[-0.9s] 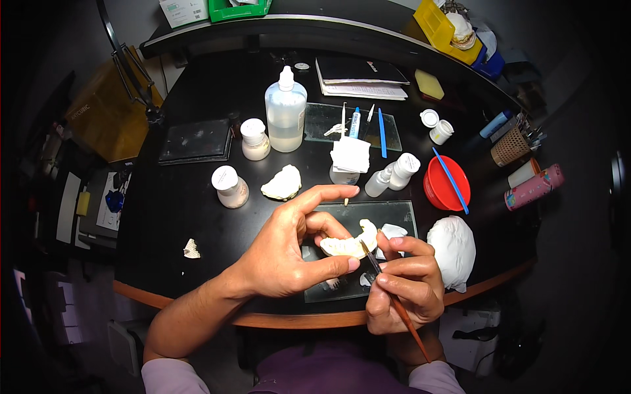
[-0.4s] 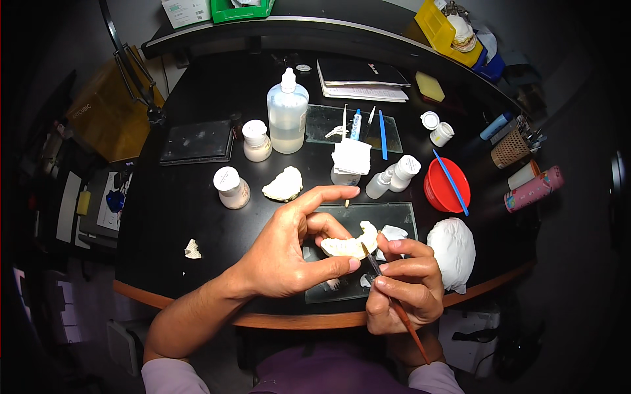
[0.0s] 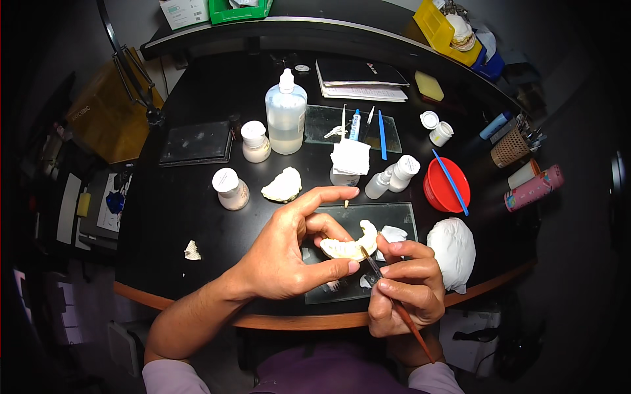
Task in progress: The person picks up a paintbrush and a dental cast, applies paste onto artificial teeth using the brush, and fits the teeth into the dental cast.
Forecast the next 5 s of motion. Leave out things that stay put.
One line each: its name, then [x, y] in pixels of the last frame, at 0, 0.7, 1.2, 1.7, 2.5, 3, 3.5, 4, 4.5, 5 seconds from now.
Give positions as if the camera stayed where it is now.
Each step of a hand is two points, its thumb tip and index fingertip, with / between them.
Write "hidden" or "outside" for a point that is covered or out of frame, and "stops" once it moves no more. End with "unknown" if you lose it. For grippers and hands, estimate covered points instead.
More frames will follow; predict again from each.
horseshoe-shaped pale yellow dental cast: [350, 247] [351, 246] [352, 245] [352, 244] [341, 237] [351, 240] [356, 241] [361, 250] stops
paintbrush with reddish-brown handle: [397, 305] [399, 306] [419, 284] [380, 246] [369, 238] [391, 247] [376, 244] [380, 255] [374, 248] [375, 248]
right hand: [372, 284]/[378, 284] [372, 286]/[379, 283] [385, 270]/[402, 261] [379, 272]/[385, 262] [372, 262]/[376, 254] [377, 267]/[383, 253] [401, 220]/[407, 199] [394, 225]/[396, 208] stops

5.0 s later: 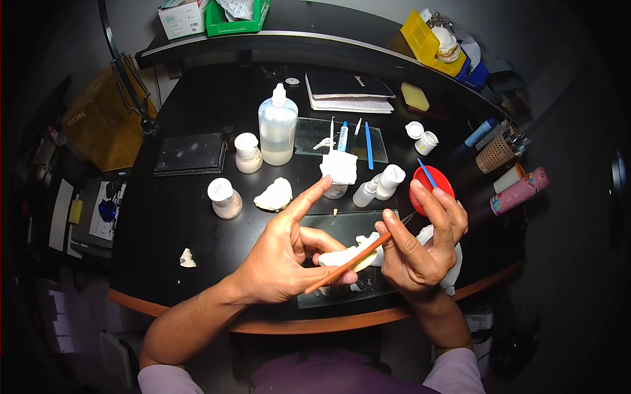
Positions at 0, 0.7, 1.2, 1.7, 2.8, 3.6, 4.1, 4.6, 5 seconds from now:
horseshoe-shaped pale yellow dental cast: [350, 256] [348, 256] [349, 255] [334, 229] [265, 159] [334, 248] [330, 250] [337, 248] [340, 251]
paintbrush with reddish-brown handle: [363, 252] [365, 254] [363, 251] [447, 254] [410, 254] [389, 262] [380, 270] [409, 254] [398, 255]
folded white tissue: [379, 255] [379, 255] [379, 255] [379, 255] [372, 247] [357, 229] [352, 229] [375, 220] [354, 227]
left hand: [346, 277]/[324, 181] [344, 278]/[323, 181] [344, 276]/[324, 179] [329, 252]/[304, 162] [270, 178]/[237, 119] [343, 262]/[324, 189] [340, 264]/[323, 188] [341, 268]/[324, 187] [339, 267]/[330, 185]
right hand: [382, 227]/[383, 212] [383, 227]/[385, 213] [383, 227]/[383, 213] [402, 221]/[407, 207] [385, 252]/[388, 238] [358, 252]/[372, 246] [355, 257]/[358, 249] [381, 232]/[390, 228] [361, 260]/[370, 238]

